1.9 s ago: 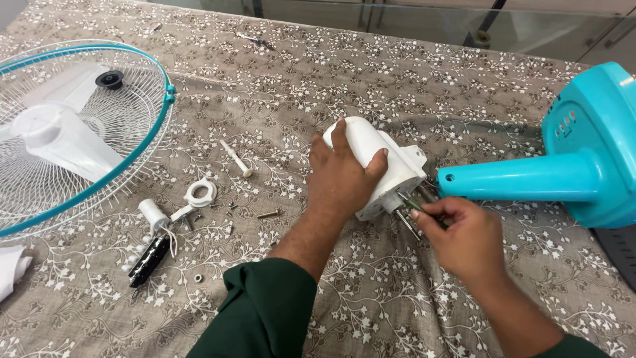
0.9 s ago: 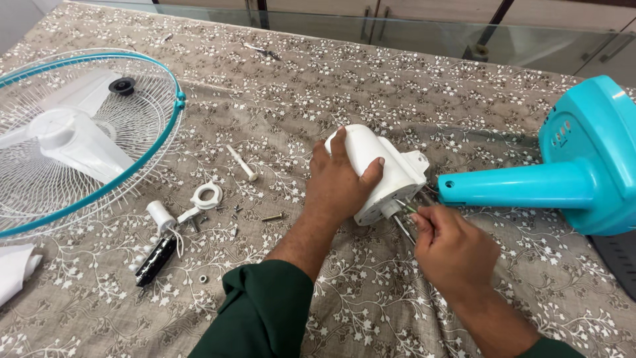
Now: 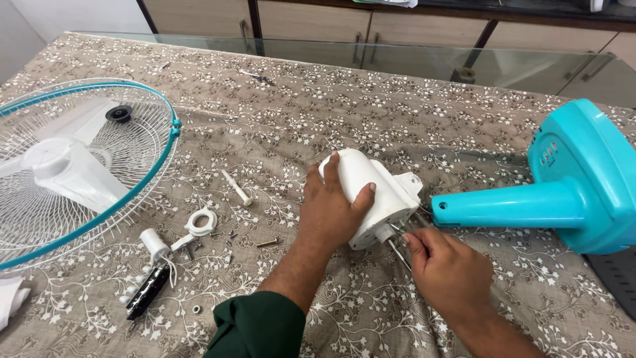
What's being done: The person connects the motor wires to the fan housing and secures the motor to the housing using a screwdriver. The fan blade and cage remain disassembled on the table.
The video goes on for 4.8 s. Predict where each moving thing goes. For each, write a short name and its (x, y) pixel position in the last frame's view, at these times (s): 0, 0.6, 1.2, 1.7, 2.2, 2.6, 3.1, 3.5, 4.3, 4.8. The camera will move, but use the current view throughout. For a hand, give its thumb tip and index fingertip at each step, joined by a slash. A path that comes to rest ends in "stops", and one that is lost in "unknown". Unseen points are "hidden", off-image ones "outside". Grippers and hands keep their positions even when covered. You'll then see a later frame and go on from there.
green-handled screwdriver: (404, 236) (406, 239) (394, 245) (420, 217) (420, 261) (416, 262) (413, 239) (416, 236) (395, 263) (393, 263)
left hand: (372, 187)/(330, 152) (370, 189)/(331, 155) (354, 198)/(316, 173) (335, 204)/(387, 216) (342, 205)/(393, 213) (329, 206)/(389, 210) (350, 210)/(389, 215) (360, 211)/(396, 220) (317, 211)/(389, 207) (325, 212)/(388, 210)
right hand: (406, 235)/(415, 238) (408, 229)/(411, 251) (388, 255)/(387, 267) (416, 224)/(416, 236) (399, 272)/(401, 258) (387, 265)/(396, 264) (385, 239)/(386, 233) (390, 238)/(388, 235) (394, 280)/(387, 255) (389, 272)/(381, 267)

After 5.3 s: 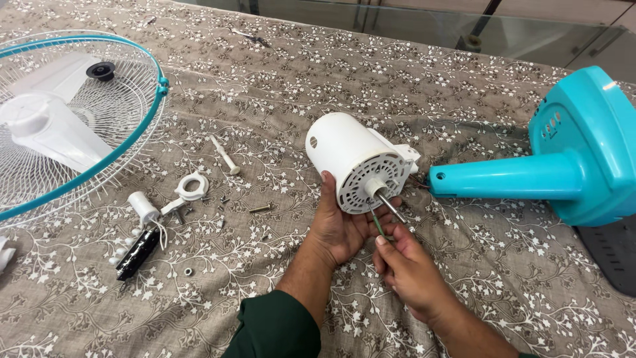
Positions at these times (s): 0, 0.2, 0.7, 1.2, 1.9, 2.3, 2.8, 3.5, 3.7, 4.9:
white fan motor housing: (355, 162) (356, 161) (359, 162) (364, 163) (368, 165) (366, 165) (365, 162) stops
green-handled screwdriver: (380, 230) (379, 228) (397, 233) (393, 226) (396, 225) (396, 238) (391, 221) (392, 225) (390, 226) (388, 239)
left hand: (316, 176)/(381, 177) (316, 175)/(381, 178) (323, 173)/(383, 181) (340, 176)/(384, 185) (346, 176)/(384, 184) stops
right hand: (380, 240)/(373, 234) (384, 238)/(378, 231) (389, 236)/(395, 234) (395, 230)/(392, 241) (396, 229)/(396, 233) (399, 224)/(386, 239) (392, 218)/(391, 227) (398, 226)/(397, 226) (396, 232)/(391, 222) (372, 239)/(377, 237)

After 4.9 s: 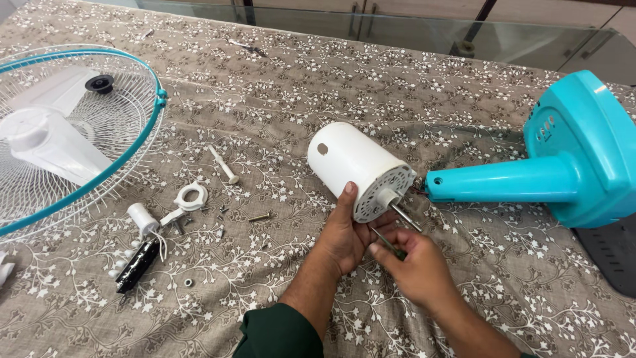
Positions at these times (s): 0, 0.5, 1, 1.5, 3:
green-handled screwdriver: (389, 246) (389, 225) (393, 223) (397, 224) (388, 238)
right hand: (372, 247)/(377, 244) (371, 219)/(379, 208) (376, 219)/(380, 206) (378, 220)/(381, 211) (379, 241)/(380, 232)

